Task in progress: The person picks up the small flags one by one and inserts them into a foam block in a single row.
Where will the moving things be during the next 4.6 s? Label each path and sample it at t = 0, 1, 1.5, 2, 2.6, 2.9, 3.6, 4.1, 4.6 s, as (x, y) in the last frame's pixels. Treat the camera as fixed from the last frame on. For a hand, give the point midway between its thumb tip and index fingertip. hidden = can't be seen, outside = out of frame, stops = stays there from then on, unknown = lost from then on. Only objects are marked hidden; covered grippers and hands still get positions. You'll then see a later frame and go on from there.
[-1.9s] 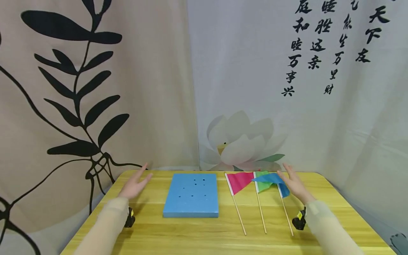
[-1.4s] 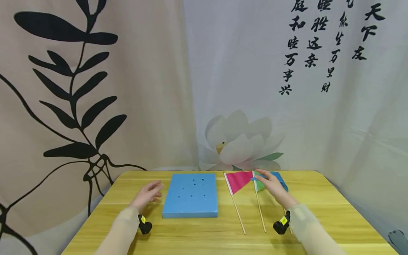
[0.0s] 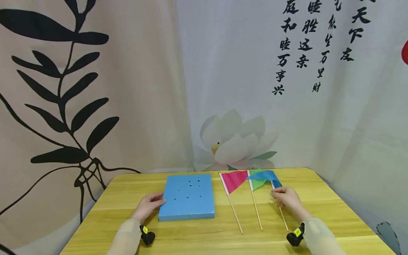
blue pennant flag: (275, 182) (273, 183) (266, 184) (267, 173) (273, 165) (276, 162) (281, 157) (269, 154) (259, 151)
right hand: (267, 193) (275, 206) (278, 202) (278, 195) (279, 188) (280, 186) (276, 183) (264, 180) (248, 176)

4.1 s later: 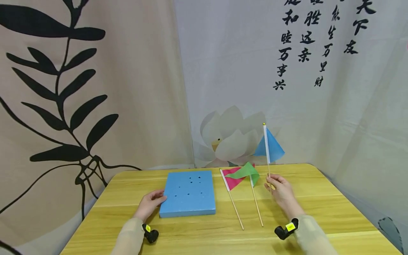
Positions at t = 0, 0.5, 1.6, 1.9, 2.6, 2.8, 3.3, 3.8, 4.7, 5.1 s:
blue pennant flag: (270, 151) (259, 148) (224, 144) (214, 146) (199, 149) (194, 150) (185, 152) (181, 152) (180, 152) (174, 159)
right hand: (264, 177) (248, 173) (213, 170) (204, 170) (187, 171) (182, 172) (174, 174) (171, 174) (169, 175) (166, 180)

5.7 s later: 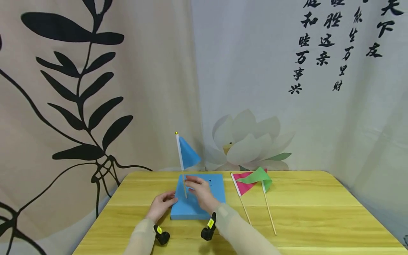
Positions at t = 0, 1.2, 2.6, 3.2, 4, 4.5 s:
green pennant flag: (264, 180) (264, 180) (264, 181) (288, 161) (279, 146) (259, 137)
right hand: (182, 178) (266, 207) (268, 208) (268, 192) (253, 182) (237, 176)

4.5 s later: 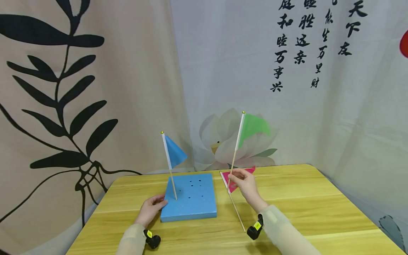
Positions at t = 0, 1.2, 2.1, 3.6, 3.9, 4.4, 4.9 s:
green pennant flag: (245, 135) (214, 140) (199, 146) (200, 158) stops
pink pennant flag: (229, 181) (229, 181) (229, 181) (229, 181) (229, 181) (236, 185) (238, 185)
right hand: (225, 173) (194, 176) (185, 182) (225, 192) (234, 202) (237, 214) (240, 214)

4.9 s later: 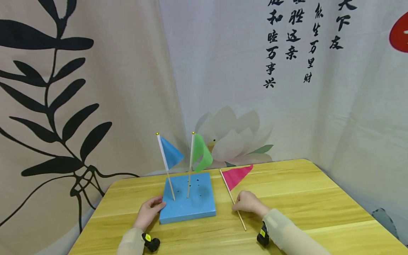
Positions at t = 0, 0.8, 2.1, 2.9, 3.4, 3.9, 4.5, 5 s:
pink pennant flag: (232, 180) (229, 177) (264, 137) (276, 132) (271, 134) (252, 134) (228, 141) (218, 144)
right hand: (234, 207) (233, 200) (245, 169) (245, 164) (241, 164) (224, 167) (206, 173) (199, 176)

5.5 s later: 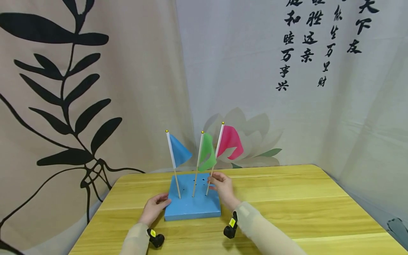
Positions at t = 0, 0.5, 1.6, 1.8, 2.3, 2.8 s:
pink pennant flag: (224, 145) (220, 147) (220, 155) stops

